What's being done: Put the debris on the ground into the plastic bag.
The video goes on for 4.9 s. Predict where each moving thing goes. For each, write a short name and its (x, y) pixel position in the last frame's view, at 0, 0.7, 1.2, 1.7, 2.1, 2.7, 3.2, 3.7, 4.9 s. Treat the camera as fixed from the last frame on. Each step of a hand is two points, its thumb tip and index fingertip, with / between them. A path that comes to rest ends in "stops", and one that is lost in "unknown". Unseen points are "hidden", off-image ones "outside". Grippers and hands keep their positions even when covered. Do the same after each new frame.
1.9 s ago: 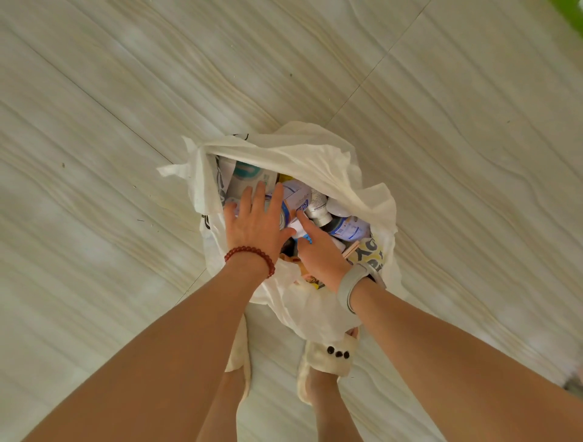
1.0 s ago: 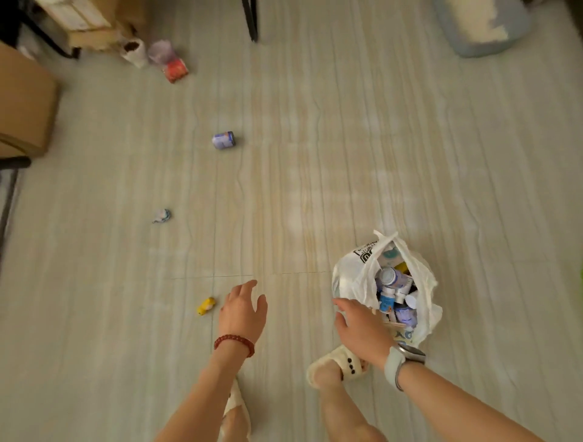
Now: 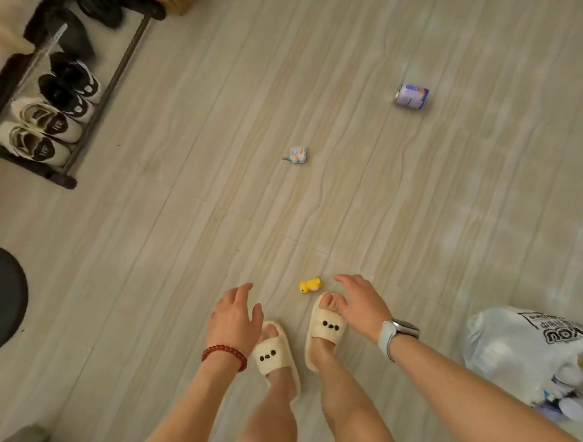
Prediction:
yellow toy figure: (310, 285) (306, 264) (348, 132) (365, 140) (361, 157) outside outside outside outside
small light-blue patterned pouch: (297, 155) (297, 155) (297, 155) (297, 155) (307, 146) outside outside outside outside
left hand: (257, 301)/(249, 281) (259, 244)/(255, 231) (294, 111)/(291, 97) (314, 149)/(305, 123) (311, 148)/(304, 139) outside outside outside outside
right hand: (339, 289)/(334, 273) (304, 262)/(307, 256) (342, 118)/(348, 118) (361, 129)/(364, 130) (357, 146)/(361, 147) outside outside outside outside

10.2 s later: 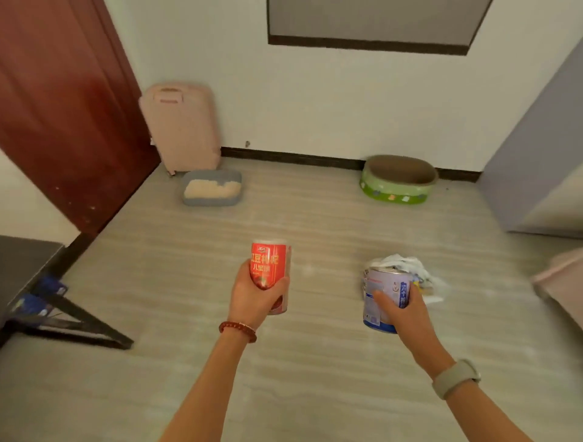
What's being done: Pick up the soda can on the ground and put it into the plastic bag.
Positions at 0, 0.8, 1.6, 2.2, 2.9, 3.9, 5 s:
white plastic bag: (405, 276) (405, 276) (405, 276) (405, 276) (405, 276) (385, 276) (384, 271)
lavender and blue drink can: (386, 300) (527, 256) (447, 266) (416, 276) (406, 274) (396, 273) hidden
red can: (270, 276) (442, 215) (416, 262) (398, 288) (404, 287) (388, 273) hidden
left hand: (287, 277)/(267, 260) (459, 217)/(444, 207) (427, 266)/(413, 261) (399, 293)/(394, 279) (409, 291)/(401, 294) (377, 267)/(370, 272) (371, 255)/(368, 253)
right hand: (374, 289)/(384, 277) (519, 250)/(529, 255) (440, 264)/(447, 262) (411, 280)/(413, 269) (402, 280)/(403, 267) (409, 265)/(411, 268) (395, 270)/(388, 261)

